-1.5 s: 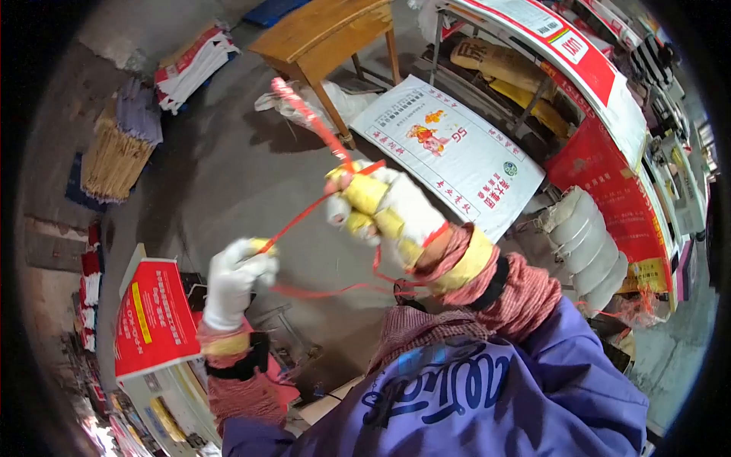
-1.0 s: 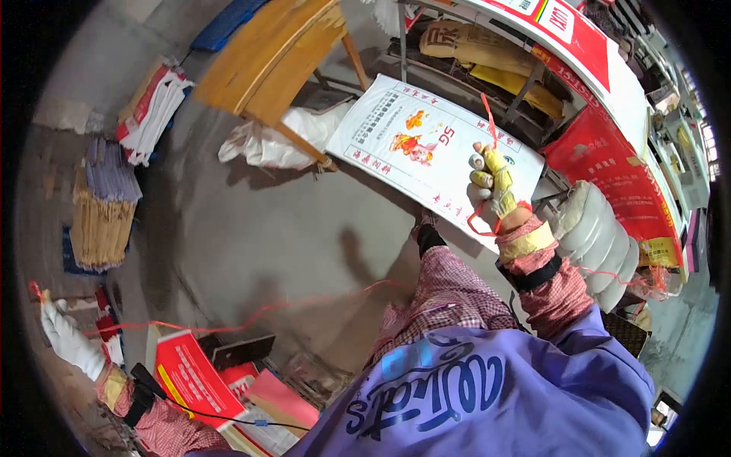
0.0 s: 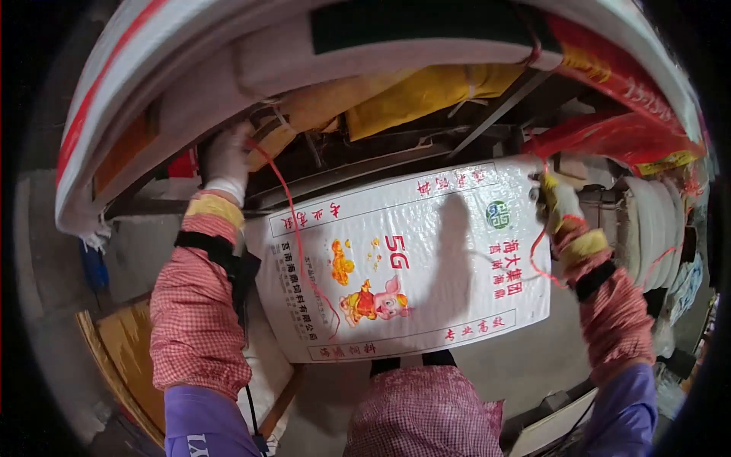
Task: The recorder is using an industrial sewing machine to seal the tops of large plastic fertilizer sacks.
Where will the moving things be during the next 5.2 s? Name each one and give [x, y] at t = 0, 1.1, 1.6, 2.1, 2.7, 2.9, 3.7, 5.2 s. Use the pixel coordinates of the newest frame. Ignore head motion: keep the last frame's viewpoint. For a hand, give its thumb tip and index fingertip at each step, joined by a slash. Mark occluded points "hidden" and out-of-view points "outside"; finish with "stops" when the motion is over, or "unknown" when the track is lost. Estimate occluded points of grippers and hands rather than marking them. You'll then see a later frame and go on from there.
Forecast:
red plastic string: [296, 234] [343, 291] [343, 291] [343, 291] [343, 291] [343, 291] hidden hidden
red plastic string: [537, 246] hidden [445, 250] [461, 262] [443, 256] [443, 256] [443, 256] hidden
stool with white plastic-wrapped cushion: [653, 234] [653, 234] [653, 234] [653, 234] [653, 234] [653, 234] [649, 241] [676, 239]
left hand: [246, 139]/[246, 131] [442, 106]/[440, 102] [363, 168]/[355, 171] [377, 220]/[375, 198] [425, 421]/[420, 414] [489, 439]/[484, 431] [613, 243]/[590, 246] [626, 48]/[620, 51]
right hand: [541, 170]/[531, 178] [479, 111]/[477, 107] [492, 380]/[494, 379] [493, 405]/[489, 396] [489, 428]/[486, 426] [528, 443]/[526, 440] [662, 256]/[665, 245] [673, 158]/[666, 153]

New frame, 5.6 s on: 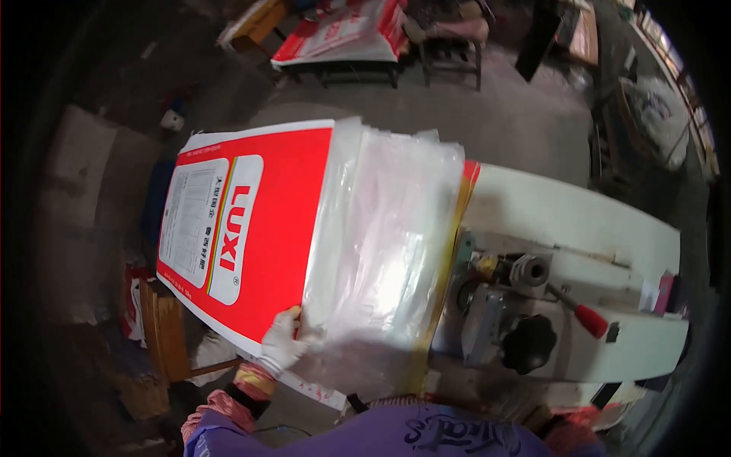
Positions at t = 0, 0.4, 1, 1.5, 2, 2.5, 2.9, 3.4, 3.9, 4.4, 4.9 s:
red and white LUXI sack with liner: [246, 226] [244, 229] [247, 250] [242, 251] [248, 249] [237, 248] [230, 271] [231, 251] [248, 271] [253, 265] [260, 307]
left hand: [315, 332]/[299, 312] [300, 306]/[293, 296] [337, 326]/[327, 322] [337, 332]/[325, 317] [306, 315]/[314, 318] [244, 302]/[247, 295] [237, 348]/[236, 345] [259, 390]/[271, 388] [293, 244]/[299, 239] [256, 143]/[258, 135] [209, 165]/[208, 121]
right hand: [467, 382]/[467, 374] [474, 382]/[478, 371] [472, 364]/[475, 354] [388, 359]/[391, 347] [326, 318]/[344, 307] [322, 317]/[320, 309] [277, 375]/[279, 368] [311, 176]/[309, 174] [265, 272]/[268, 251] [251, 292]/[257, 282] [387, 403]/[389, 391]

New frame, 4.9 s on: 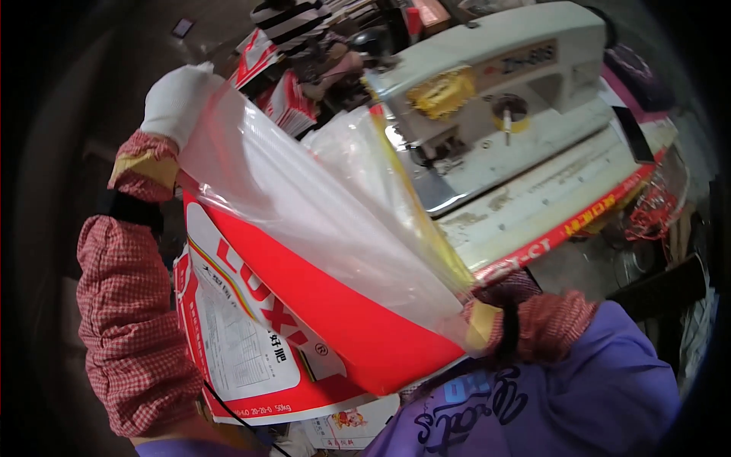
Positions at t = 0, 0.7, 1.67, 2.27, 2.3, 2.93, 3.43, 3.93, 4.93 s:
red and white LUXI sack with liner: [280, 291] [322, 332] [375, 303] [376, 300] [376, 302] [373, 255] [375, 273] [365, 237] [331, 225]
left hand: [213, 80]/[209, 80] [232, 82]/[229, 78] [396, 154]/[400, 153] [404, 170]/[402, 167] [403, 165]/[401, 162] [405, 157]/[406, 153] [510, 273]/[501, 281] [450, 395]/[443, 390] [471, 318]/[466, 311]
right hand: [444, 294]/[436, 277] [395, 297]/[391, 251] [526, 319]/[518, 312] [518, 320]/[517, 312] [515, 313]/[512, 303] [443, 199]/[445, 197] [424, 200]/[422, 196] [457, 199]/[456, 191] [424, 208]/[423, 207]

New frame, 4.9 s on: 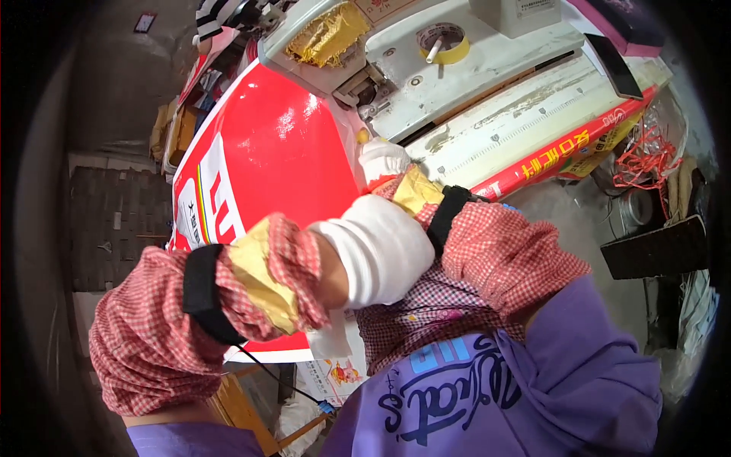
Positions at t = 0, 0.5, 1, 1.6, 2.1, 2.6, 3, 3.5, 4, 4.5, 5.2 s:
red and white LUXI sack with liner: [251, 189] [254, 193] [256, 208] [290, 195] [232, 166] [247, 194] [254, 214] [276, 213] [253, 202] [246, 211] [250, 155]
left hand: [390, 274]/[384, 267] [366, 305]/[360, 294] [382, 321]/[368, 318] [300, 195]/[273, 157] [382, 283]/[371, 273] [292, 191]/[321, 176] [399, 336]/[397, 335] [298, 200]/[293, 198] [347, 278]/[361, 265] [399, 295]/[392, 275] [367, 165]/[366, 161]
right hand: [363, 156]/[364, 155] [379, 154]/[378, 135] [365, 165]/[367, 158] [360, 177]/[364, 179] [363, 170]/[373, 163] [367, 167]/[375, 164] [365, 169]/[371, 157] [373, 149]/[375, 157] [391, 168]/[372, 138] [391, 196]/[395, 179] [371, 132]/[360, 129]

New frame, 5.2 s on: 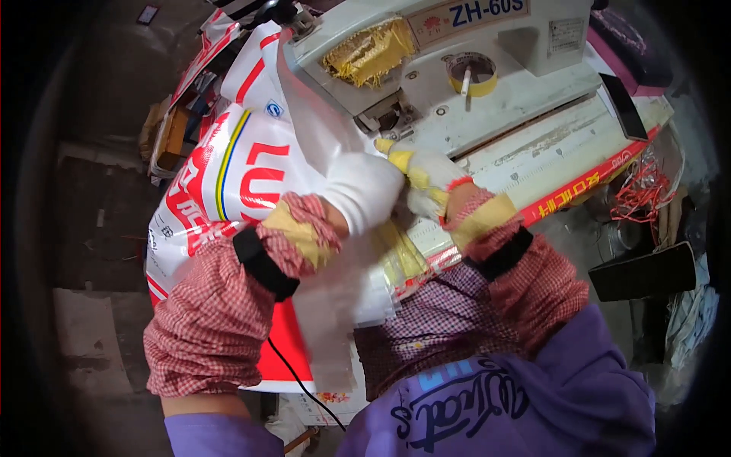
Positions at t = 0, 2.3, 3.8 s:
red and white LUXI sack with liner: [246, 183] [270, 249] [272, 311]
white pen: [466, 80] [464, 84] [391, 330]
left hand: [372, 199]/[371, 195] [148, 367]/[142, 362] [402, 344]/[403, 340]
right hand: [378, 164]/[366, 161] [474, 89]/[481, 70] [422, 311]/[426, 289]

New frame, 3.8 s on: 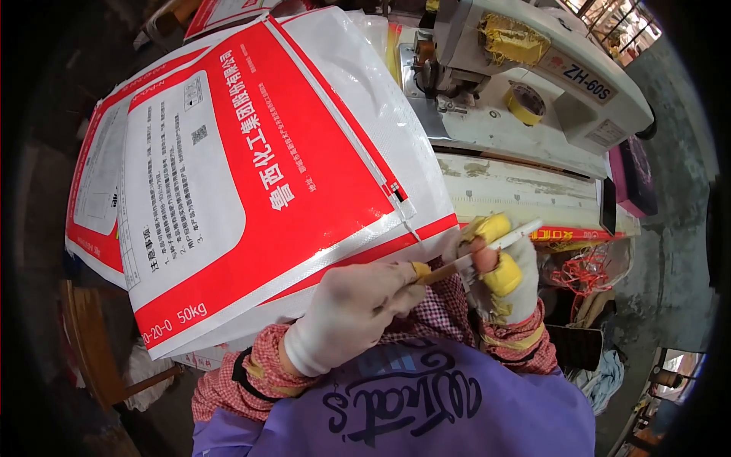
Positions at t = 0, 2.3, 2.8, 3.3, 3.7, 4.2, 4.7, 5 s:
red and white LUXI sack with liner: [263, 189] [269, 171] [195, 166] [181, 177] [148, 245] [148, 246] [168, 214] [177, 336]
white pen: [480, 252] [532, 96] hidden hidden hidden hidden hidden hidden
left hand: [418, 289]/[413, 287] [223, 313]/[212, 276] [69, 275]/[82, 257] [132, 352]/[145, 347] [206, 387]/[217, 364] [244, 410]/[245, 386] [251, 361]/[240, 349] [254, 413]/[255, 411]
right hand: [474, 256]/[469, 240] [539, 100]/[538, 97] [474, 197]/[476, 175] [415, 213]/[426, 186] [312, 340]/[288, 333] [188, 163]/[180, 147] [355, 81]/[348, 63] [272, 296]/[253, 288]

